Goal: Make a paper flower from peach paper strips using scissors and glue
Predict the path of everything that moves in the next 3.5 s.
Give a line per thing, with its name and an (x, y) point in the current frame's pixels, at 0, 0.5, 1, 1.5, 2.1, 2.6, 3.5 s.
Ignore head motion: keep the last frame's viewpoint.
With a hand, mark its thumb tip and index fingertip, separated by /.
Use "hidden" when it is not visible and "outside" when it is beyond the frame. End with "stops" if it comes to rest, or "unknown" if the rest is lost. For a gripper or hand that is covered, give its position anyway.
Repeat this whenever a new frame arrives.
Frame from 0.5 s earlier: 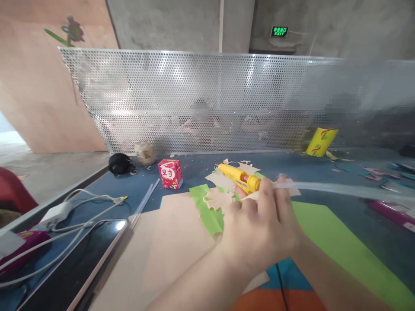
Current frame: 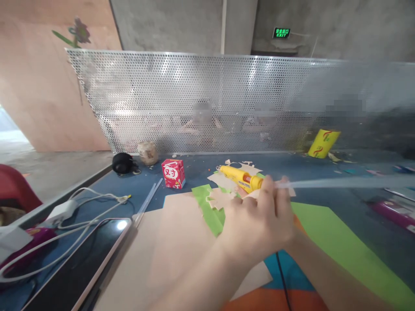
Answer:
yellow hot glue gun: (243, 178) (247, 172) (251, 178) stops
long translucent glue stick: (347, 182) (347, 208) (348, 210) stops
peach paper strip: (285, 189) (276, 188) (204, 177) (211, 182) (212, 183) (211, 182) (207, 178)
left hand: (277, 197)/(276, 189) (252, 193)/(265, 185) (208, 174)/(210, 179) (214, 178)/(219, 184) (215, 178)/(221, 185) (213, 177)/(218, 183) (211, 175)/(214, 182)
right hand: (254, 198)/(247, 181) (245, 186)/(240, 193) (248, 188)/(239, 193) (248, 188)/(247, 198) (248, 188)/(256, 201) (247, 189)/(255, 201) (249, 185)/(251, 196)

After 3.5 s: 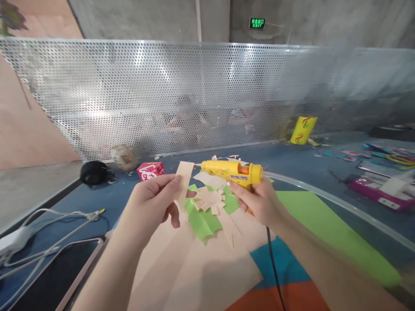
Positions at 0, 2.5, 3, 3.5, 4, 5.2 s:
yellow hot glue gun: (233, 172) hidden hidden (265, 174) (272, 179) (272, 179)
long translucent glue stick: (334, 199) hidden hidden (358, 181) (347, 205) (347, 205)
peach paper strip: (183, 181) hidden (288, 161) (195, 176) (185, 183) (201, 186)
peach paper flower with green leaves: (210, 200) (210, 200) (210, 200) (210, 200) (208, 198) (219, 177)

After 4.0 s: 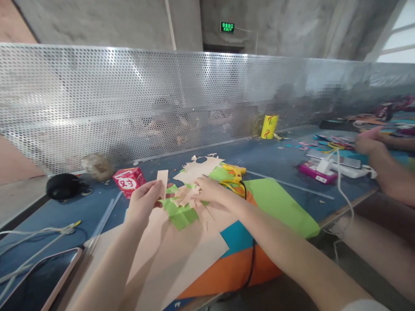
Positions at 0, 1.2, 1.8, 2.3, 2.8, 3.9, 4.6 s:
peach paper strip: (161, 184) (174, 185) (177, 191) (180, 195) (184, 197) (184, 199) (184, 202)
peach paper flower with green leaves: (186, 195) (190, 176) (190, 167) (187, 173) (187, 175) (187, 175) (185, 177)
left hand: (165, 182)/(168, 182) (172, 183)/(177, 184) unknown
right hand: (191, 199)/(193, 188) (190, 182)/(196, 182) (197, 174)/(200, 175) (192, 180)/(198, 179) (193, 179)/(199, 179) (194, 180)/(198, 178) (192, 183)/(201, 182)

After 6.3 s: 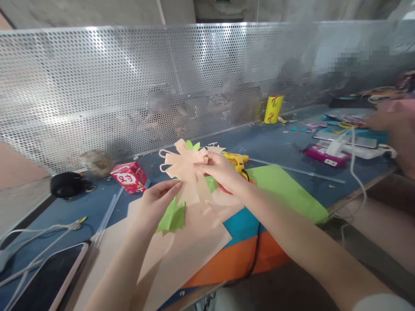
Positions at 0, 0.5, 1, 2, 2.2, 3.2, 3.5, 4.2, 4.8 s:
peach paper flower with green leaves: (186, 162) (186, 167) (184, 169) (176, 172) (175, 173) (173, 170) (177, 172) (199, 154) (199, 156)
left hand: (182, 185)/(181, 185) (187, 188)/(184, 189) (185, 189)/(184, 189) (180, 183)/(178, 179) (180, 183)/(176, 175) (170, 177)/(170, 175) (170, 177)/(172, 178) (160, 178)/(157, 172) (160, 181)/(162, 176)
right hand: (193, 165)/(199, 164) (191, 169)/(201, 167) (191, 172)/(202, 170) (184, 180)/(192, 180) (184, 181)/(198, 181) (191, 171)/(191, 156) (187, 179)/(189, 165) (208, 151)/(216, 140) (207, 150)/(216, 139)

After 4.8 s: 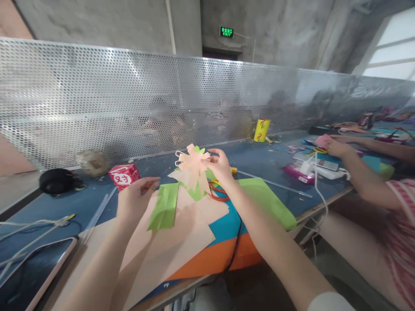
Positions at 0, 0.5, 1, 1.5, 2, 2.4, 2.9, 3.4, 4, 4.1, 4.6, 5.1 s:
peach paper flower with green leaves: (194, 164) (186, 179) (185, 183) (231, 168) (216, 168) (176, 174) (176, 176) (175, 178) (176, 181) (175, 181) (174, 184) (172, 187)
left hand: (157, 183)/(158, 179) (156, 183)/(154, 175) (158, 180)/(152, 173) (166, 185)/(169, 179) (162, 183)/(158, 168) (175, 188)/(158, 167) (175, 184)/(164, 176) (166, 180)/(159, 172) (172, 183)/(163, 175) (170, 182)/(164, 176) (174, 185)/(169, 177) (170, 184)/(168, 186)
right hand: (202, 160)/(210, 151) (193, 173)/(199, 165) (192, 179)/(196, 172) (219, 146)/(197, 147) (205, 161)/(195, 153) (186, 173)/(193, 160) (183, 177)/(189, 165) (183, 179)/(188, 166) (183, 180)/(188, 170) (183, 179)/(188, 170) (181, 182)/(186, 170) (191, 169)/(195, 167)

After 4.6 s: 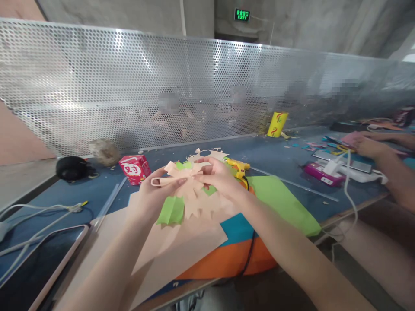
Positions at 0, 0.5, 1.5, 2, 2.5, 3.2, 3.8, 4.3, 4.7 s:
peach paper flower with green leaves: (185, 177) (182, 180) (196, 196) (197, 201) (194, 195) (186, 167) (205, 196) (201, 194) (201, 194)
creased green paper piece: (171, 210) (171, 210) (171, 210) (171, 210) (171, 210) (171, 210) (161, 184) (152, 197) (152, 197)
left hand: (186, 179)/(180, 170) (181, 178)/(178, 179) (188, 184)/(188, 186) (192, 185)/(192, 186) (185, 181)/(187, 184) (160, 166)/(165, 167) (167, 200)/(176, 186) (184, 202)/(190, 196) (183, 202)/(189, 195)
right hand: (193, 176)/(197, 163) (204, 162)/(207, 160) (275, 168)/(293, 183) unknown

